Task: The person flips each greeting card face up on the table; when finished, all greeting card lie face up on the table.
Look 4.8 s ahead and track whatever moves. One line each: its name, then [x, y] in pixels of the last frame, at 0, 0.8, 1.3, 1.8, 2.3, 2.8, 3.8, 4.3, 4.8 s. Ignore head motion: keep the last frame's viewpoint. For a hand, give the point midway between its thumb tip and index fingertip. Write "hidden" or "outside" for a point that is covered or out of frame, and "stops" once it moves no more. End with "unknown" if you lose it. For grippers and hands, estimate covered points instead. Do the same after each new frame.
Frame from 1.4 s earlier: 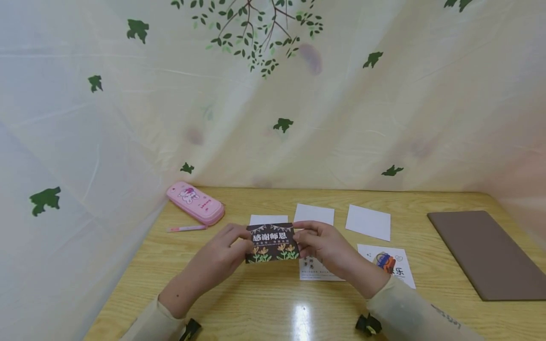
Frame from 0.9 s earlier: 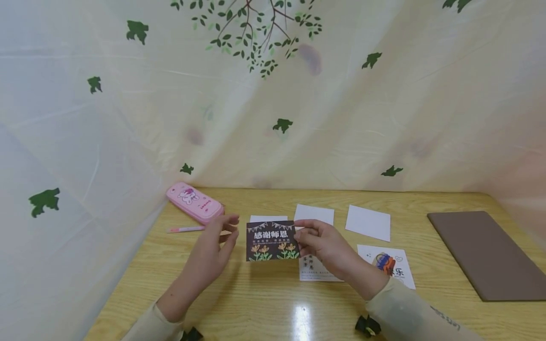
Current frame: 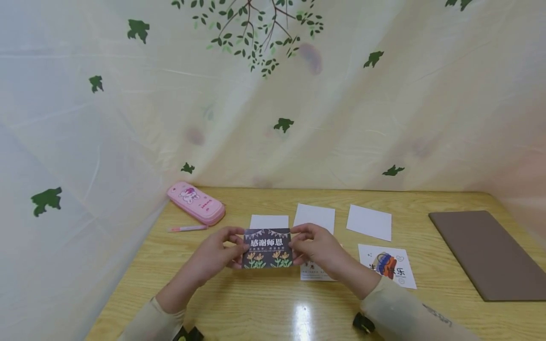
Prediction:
dark greeting card with flowers: [268, 248] [263, 265] stops
left hand: [248, 240] [247, 255] [247, 254] [247, 241] [256, 230] [258, 228] [254, 224] [253, 217] [251, 209]
right hand: [291, 238] [284, 256] [284, 257] [286, 242] [283, 230] [284, 231] [282, 224] [285, 216] [288, 210]

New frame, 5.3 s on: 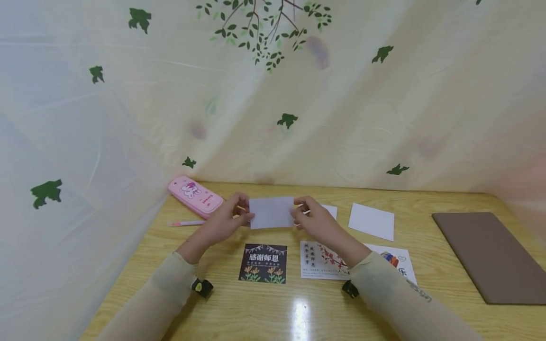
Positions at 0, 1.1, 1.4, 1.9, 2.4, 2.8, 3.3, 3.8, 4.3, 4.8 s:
left hand: [252, 210] [256, 212] [257, 217] [259, 223] [257, 219] [252, 202] [256, 208] [256, 210] [254, 211] [254, 215]
right hand: [293, 206] [298, 205] [298, 205] [298, 208] [298, 210] [298, 208] [298, 207] [293, 209] [287, 213] [285, 221]

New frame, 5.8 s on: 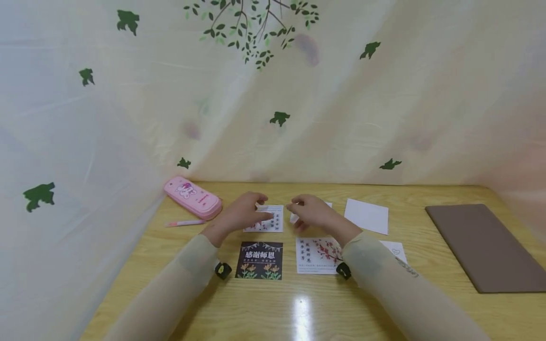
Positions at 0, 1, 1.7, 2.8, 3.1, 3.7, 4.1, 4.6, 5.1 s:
white plum blossom greeting card: [311, 214] [311, 214] [304, 213] [304, 214] [304, 214] [307, 202] [309, 193] [310, 188] [310, 194]
left hand: [271, 207] [297, 210] [298, 211] [299, 208] [298, 205] [297, 196] [296, 188] stops
right hand: [290, 204] [327, 220] [326, 217] [328, 210] [329, 209] [330, 199] [332, 191] [336, 187] [340, 187]

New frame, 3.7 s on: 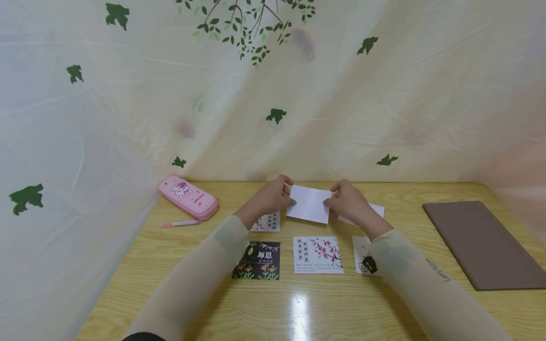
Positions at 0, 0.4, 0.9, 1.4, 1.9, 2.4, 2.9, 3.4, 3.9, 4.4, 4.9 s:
white plum blossom greeting card: [309, 204] [310, 197] [312, 191] [313, 192] [315, 184] [321, 188] [319, 195] [319, 196] [317, 195] [316, 195] [314, 203]
right hand: [328, 196] [329, 189] [334, 185] [338, 185] [343, 183] [335, 189] [333, 191] [334, 192] [336, 190] [335, 190] [332, 196]

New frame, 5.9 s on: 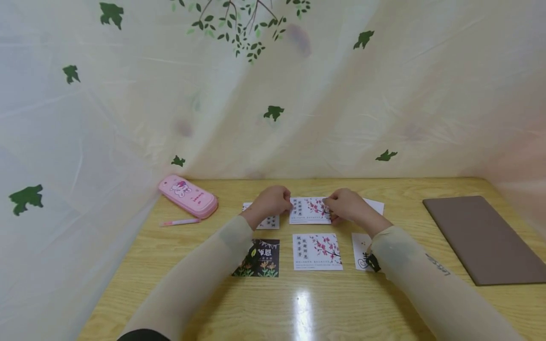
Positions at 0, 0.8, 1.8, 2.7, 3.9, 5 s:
white plum blossom greeting card: [310, 210] [320, 218] stops
white plum blossom greeting card: [375, 207] [375, 207] [362, 209] [364, 211] [366, 207] [372, 192]
left hand: [291, 206] [323, 194] [347, 202] [351, 204] [349, 189] [349, 183]
right hand: [326, 205] [347, 198] [379, 211] [380, 213] [386, 202] [392, 185]

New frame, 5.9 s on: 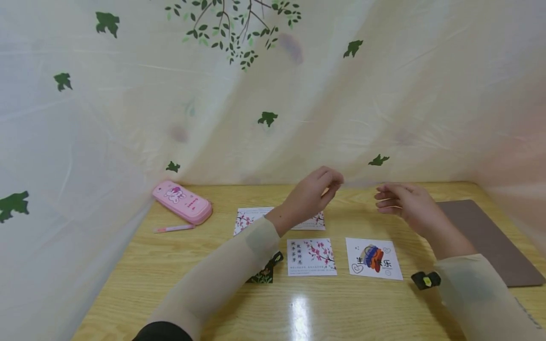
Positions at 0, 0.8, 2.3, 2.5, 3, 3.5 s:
white plum blossom greeting card: [360, 186] [368, 195] [359, 196] [359, 196] [363, 208] hidden
left hand: [343, 185] [344, 201] [337, 181] [338, 183] [340, 205] unknown

